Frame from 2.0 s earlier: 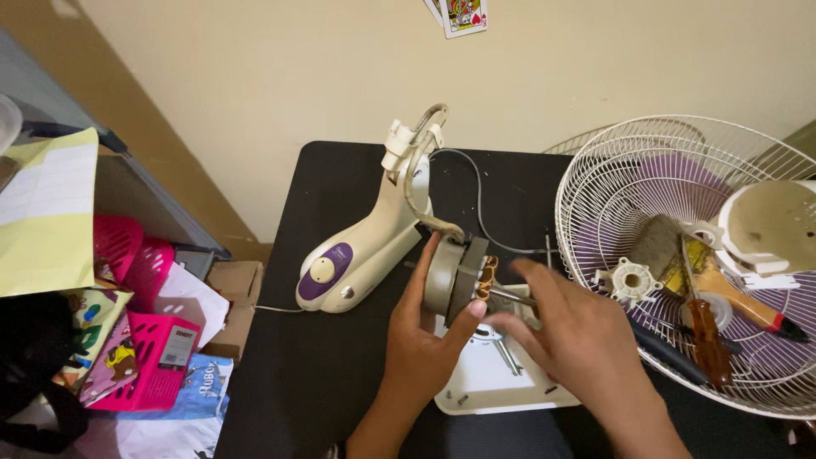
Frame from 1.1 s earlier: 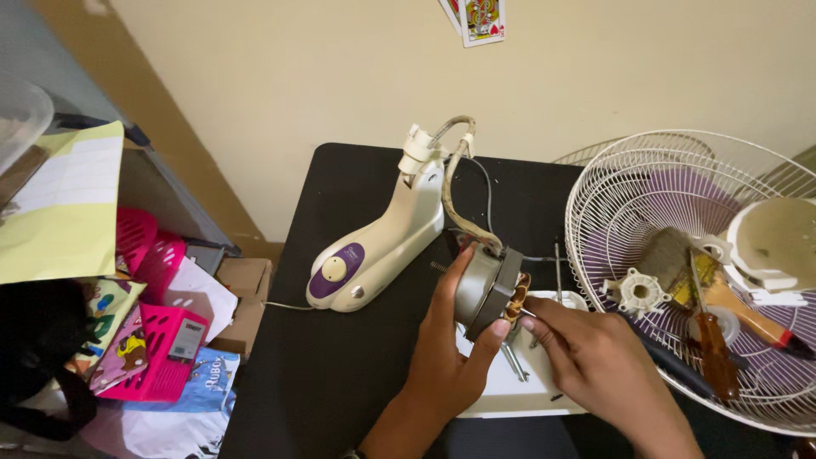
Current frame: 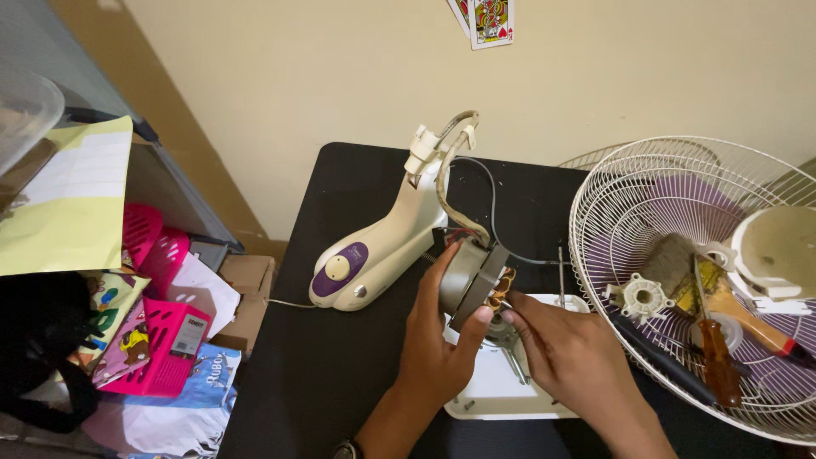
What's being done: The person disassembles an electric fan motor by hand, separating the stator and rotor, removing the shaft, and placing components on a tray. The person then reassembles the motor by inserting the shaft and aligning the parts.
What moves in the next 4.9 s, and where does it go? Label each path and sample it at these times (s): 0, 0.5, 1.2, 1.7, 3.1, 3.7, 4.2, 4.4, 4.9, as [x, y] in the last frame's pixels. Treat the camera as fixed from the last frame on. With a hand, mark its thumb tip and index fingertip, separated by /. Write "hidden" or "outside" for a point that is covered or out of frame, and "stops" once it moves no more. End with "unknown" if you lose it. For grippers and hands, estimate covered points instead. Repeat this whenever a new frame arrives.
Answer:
fan motor stator with copper windings and metal housing: [476, 282] [470, 285] [437, 264] [418, 262] [440, 266] [469, 263] [476, 273] stops
metal rotor with shaft: [505, 302] [504, 303] [504, 301] [508, 267] hidden hidden hidden hidden hidden
left hand: [486, 307]/[455, 246] [478, 297]/[453, 249] [447, 280]/[419, 232] [427, 273]/[398, 231] [452, 274]/[418, 230] [461, 275]/[443, 228] [475, 287]/[455, 229] [474, 283]/[457, 229] [483, 290]/[459, 231]
right hand: [510, 323]/[509, 300] [512, 317]/[511, 302] [538, 329]/[525, 313] [536, 282]/[537, 272] [463, 275]/[461, 231] [492, 265]/[487, 226] [504, 279]/[497, 233] stops

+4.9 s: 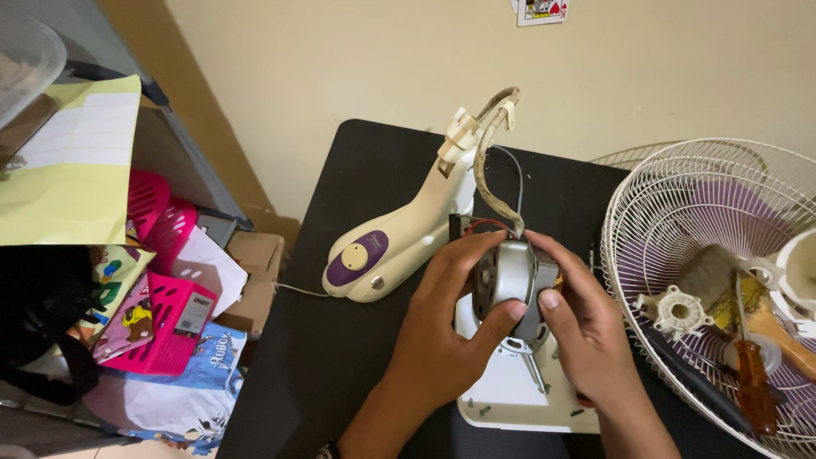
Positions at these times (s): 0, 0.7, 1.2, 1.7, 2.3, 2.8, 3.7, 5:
fan motor stator with copper windings and metal housing: [515, 286] [519, 288] [518, 285] [522, 285] [498, 269] [497, 278] [513, 294] [443, 290]
left hand: [524, 305]/[500, 237] [520, 302]/[500, 242] [531, 311]/[498, 242] [529, 311]/[501, 242] [492, 288]/[476, 256] [461, 274]/[463, 248] [488, 312]/[483, 255] [418, 275]/[414, 260]
right hand: [542, 290]/[535, 239] [558, 285]/[541, 241] [553, 286]/[535, 241] [544, 294]/[542, 236] [489, 301]/[533, 242] [552, 289]/[554, 233] [554, 295]/[540, 253] [539, 284]/[533, 264]

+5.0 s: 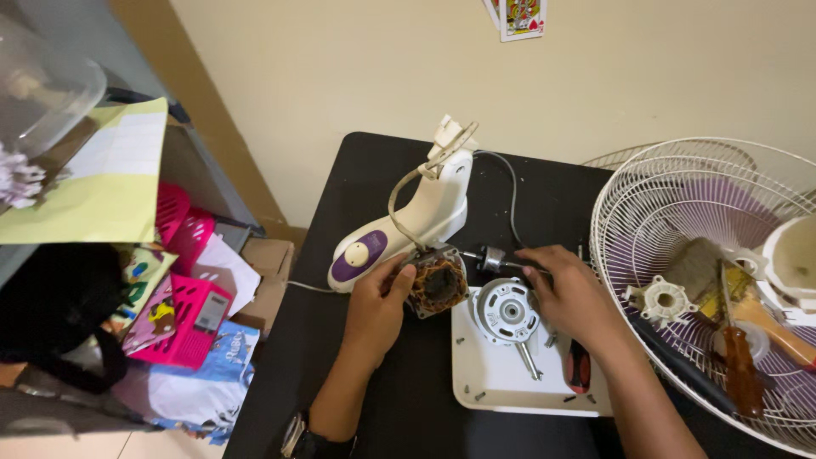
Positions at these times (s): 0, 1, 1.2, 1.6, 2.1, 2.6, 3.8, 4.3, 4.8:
fan motor stator with copper windings and metal housing: [436, 280] [423, 314] [420, 307] [430, 282] [440, 280] stops
metal rotor with shaft: [493, 260] [495, 256] [502, 260] [514, 297] [475, 307] [476, 295] [464, 296] [457, 300] [445, 300]
left hand: [412, 267]/[410, 254] [400, 303]/[397, 286] [398, 296]/[395, 281] [407, 273]/[400, 259] [421, 273]/[411, 254] stops
right hand: [527, 273]/[521, 255] [524, 271]/[520, 260] [535, 268]/[533, 262] [566, 330]/[566, 310] [527, 342]/[514, 316] [523, 331]/[511, 312] [513, 332]/[495, 315] [507, 336]/[488, 317] [479, 330]/[474, 317]

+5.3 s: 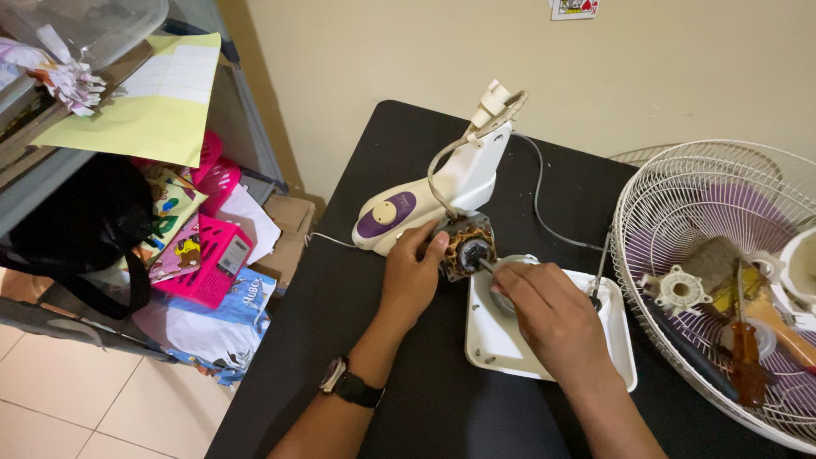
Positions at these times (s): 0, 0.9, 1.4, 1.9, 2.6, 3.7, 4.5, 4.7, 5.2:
fan motor stator with copper windings and metal housing: [467, 246] [469, 249] [471, 249] [473, 250] [470, 245] [487, 253] stops
metal rotor with shaft: [474, 255] [478, 256] [480, 257] [483, 256] [482, 253] [502, 277] stops
left hand: [445, 235]/[438, 222] [448, 237]/[441, 223] [449, 239]/[443, 224] [452, 239]/[443, 226] [446, 237]/[440, 218] [478, 263]/[459, 228] stops
right hand: [500, 290]/[497, 275] [490, 289]/[493, 274] [492, 288]/[495, 274] [494, 285]/[499, 274] [495, 286]/[496, 274] [515, 303]/[527, 294] [511, 296]/[515, 293] [514, 293]/[512, 295] [513, 294]/[511, 305]

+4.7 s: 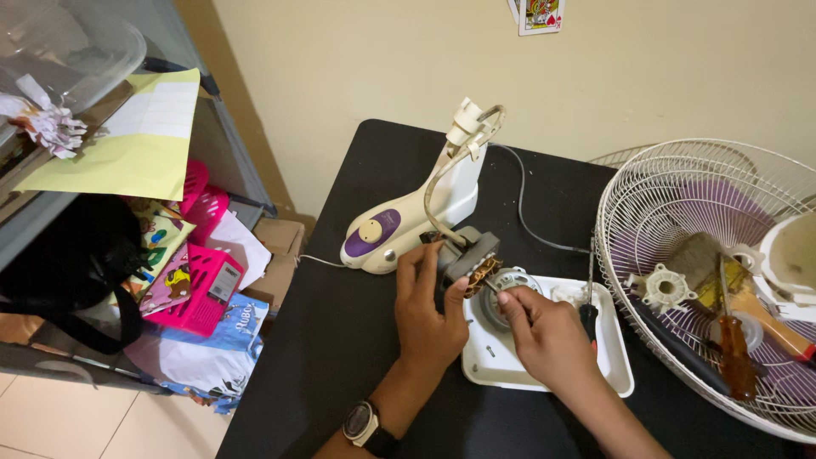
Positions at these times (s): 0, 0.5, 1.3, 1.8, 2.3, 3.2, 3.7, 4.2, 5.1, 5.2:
fan motor stator with copper windings and metal housing: [469, 260] [471, 260] [468, 256] [483, 271] [475, 274] [475, 271] [482, 283] [468, 275] [441, 256] [440, 255]
metal rotor with shaft: [488, 283] [489, 284] [487, 276] [510, 298] [517, 301] [505, 298] hidden hidden [450, 268] [449, 269]
left hand: [465, 275]/[441, 241] [463, 276]/[441, 241] [463, 274]/[436, 239] [479, 297]/[463, 256] [477, 306]/[454, 262] [474, 302]/[448, 261] [490, 331]/[475, 290] [468, 314]/[445, 268] [410, 257]/[407, 235] [409, 256]/[407, 234]
right hand: [502, 300]/[500, 303] [501, 301]/[501, 312] [504, 289]/[499, 314] [508, 307]/[497, 305] [512, 309]/[514, 301] [507, 313]/[504, 308] [521, 318]/[511, 313] [506, 315]/[501, 308] [460, 297]/[464, 274] [460, 300]/[464, 278]

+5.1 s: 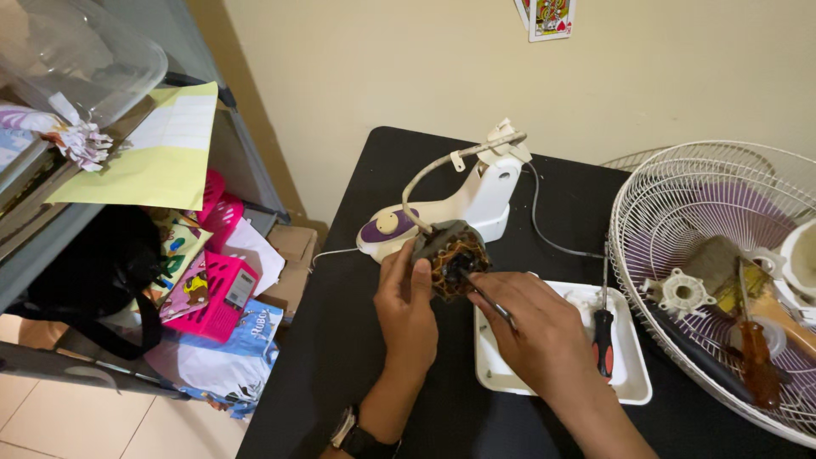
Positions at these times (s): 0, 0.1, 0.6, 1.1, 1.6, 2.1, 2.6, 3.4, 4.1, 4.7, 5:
metal rotor with shaft: [463, 270] [462, 272] [467, 271] [531, 278] [494, 277] [474, 275] [468, 276] [474, 275] [476, 281] [475, 282] [469, 277]
left hand: [422, 260]/[419, 239] [421, 260]/[418, 238] [424, 256]/[422, 236] [409, 253]/[420, 231] [422, 256]/[423, 234] [428, 259]/[424, 239] [430, 259]/[421, 238] [438, 265]/[428, 240] [443, 271]/[420, 238] [453, 281]/[415, 246] [439, 269]/[411, 241]
right hand: [473, 300]/[477, 277] [474, 302]/[477, 280] [491, 302]/[496, 284] [608, 301]/[604, 286] [546, 305]/[550, 292] [518, 305]/[517, 297] [503, 313]/[505, 297] [491, 311]/[499, 292] [495, 311]/[507, 301] [490, 300]/[497, 291] [483, 299]/[493, 287]

